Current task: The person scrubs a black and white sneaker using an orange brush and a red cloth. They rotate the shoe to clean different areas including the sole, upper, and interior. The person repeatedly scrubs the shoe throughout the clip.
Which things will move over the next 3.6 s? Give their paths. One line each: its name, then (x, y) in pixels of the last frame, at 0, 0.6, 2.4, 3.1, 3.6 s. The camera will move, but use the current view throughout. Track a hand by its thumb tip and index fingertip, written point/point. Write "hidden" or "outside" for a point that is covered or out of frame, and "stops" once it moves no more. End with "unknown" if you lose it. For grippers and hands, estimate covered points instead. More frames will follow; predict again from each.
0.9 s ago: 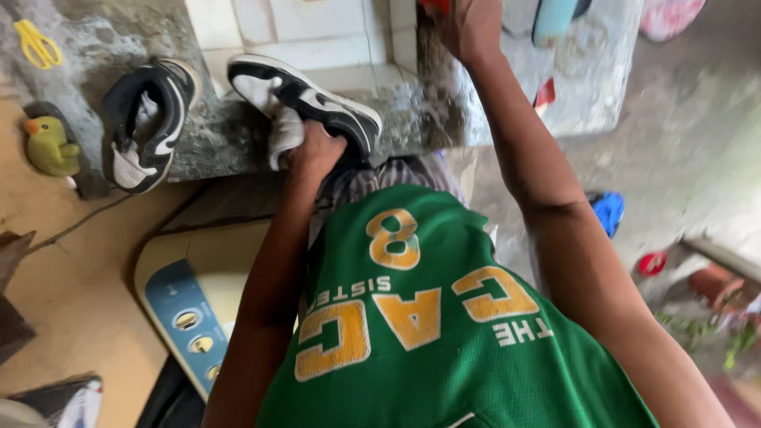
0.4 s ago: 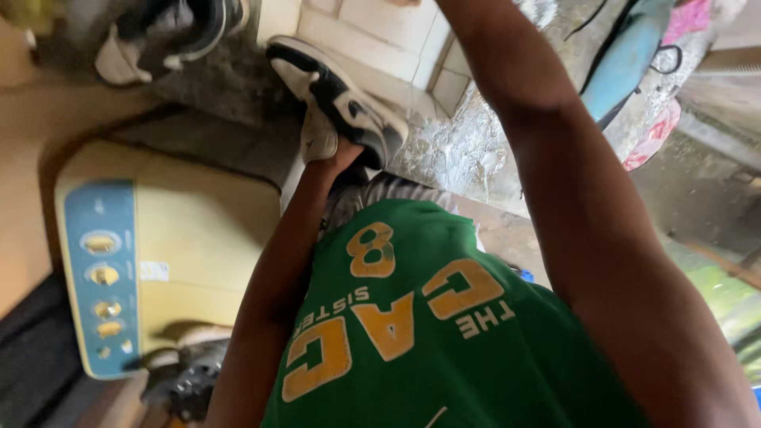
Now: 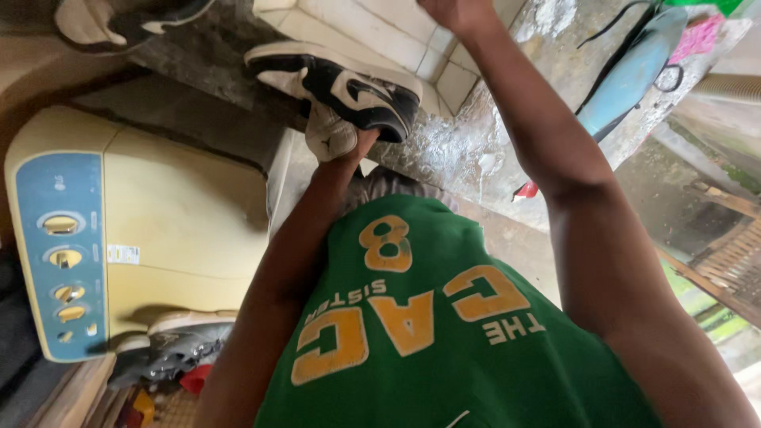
black and white sneaker: (339, 90) (342, 101) (341, 87) (404, 80) (366, 92)
orange scrub brush: (447, 61) (404, 47) (416, 48) (492, 161) (424, 135)
left hand: (386, 114)/(377, 86) (385, 126)/(378, 101) (379, 141)/(376, 123) (390, 137)/(395, 115) (383, 173)/(382, 144)

